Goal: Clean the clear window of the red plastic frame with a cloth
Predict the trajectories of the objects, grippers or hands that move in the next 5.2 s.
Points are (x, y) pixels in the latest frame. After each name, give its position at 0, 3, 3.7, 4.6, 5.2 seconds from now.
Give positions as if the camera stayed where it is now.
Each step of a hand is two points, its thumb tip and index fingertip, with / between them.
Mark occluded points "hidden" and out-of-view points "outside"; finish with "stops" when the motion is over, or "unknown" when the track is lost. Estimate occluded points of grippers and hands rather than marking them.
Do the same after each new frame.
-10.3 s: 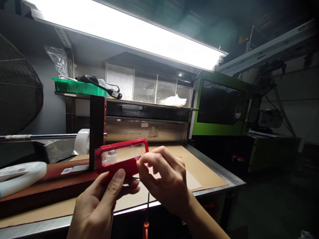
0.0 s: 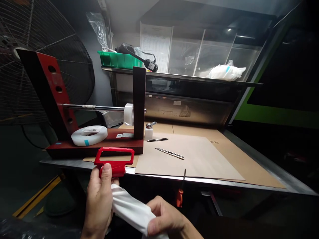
white cleaning cloth: (134, 211) (205, 81) hidden hidden hidden
right hand: (148, 238)/(147, 232) (203, 88)/(195, 70) unknown

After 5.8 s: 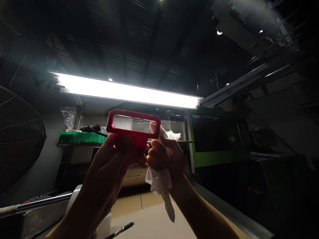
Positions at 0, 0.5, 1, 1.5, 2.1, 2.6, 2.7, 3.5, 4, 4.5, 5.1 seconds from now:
red plastic frame with clear window: (133, 127) (135, 126) (132, 128) (131, 129) (128, 131) (128, 130) (129, 130) (133, 135) (133, 137) (136, 138) (138, 138)
white cleaning cloth: (159, 174) (160, 174) (160, 179) (157, 177) (164, 139) (154, 148) (161, 141) (153, 140) (143, 136) (146, 137) (151, 132)
left hand: (137, 138)/(138, 139) (138, 137)/(141, 137) (136, 138)/(137, 141) (134, 140)/(136, 142) (131, 139)/(133, 142) (130, 140)/(132, 143) (130, 140)/(132, 142) (136, 143)/(137, 146) (137, 144)/(140, 148) (140, 145)/(142, 149) (140, 146)/(142, 148)
right hand: (161, 140)/(155, 130) (156, 140)/(150, 141) (162, 142)/(154, 132) (158, 140)/(153, 130) (162, 150)/(153, 130) (160, 155)/(142, 150) (163, 151)/(147, 138) (159, 150)/(144, 140) (148, 140)/(138, 133) (147, 146)/(139, 136) (159, 138)/(145, 129)

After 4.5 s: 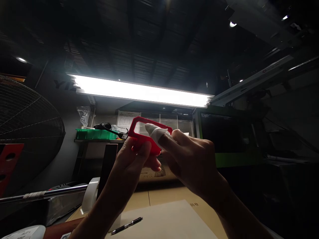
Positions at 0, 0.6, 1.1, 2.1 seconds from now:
red plastic frame with clear window: (148, 135) (149, 135) (152, 133) (145, 129)
white cleaning cloth: (158, 133) (163, 129) (148, 139) (169, 148)
left hand: (152, 141)/(153, 146) (152, 142)/(153, 145) (157, 144)/(152, 145) (147, 137)/(147, 140)
right hand: (159, 142)/(151, 133) (171, 135)/(157, 126) (151, 146)/(145, 138) (179, 156)/(160, 148)

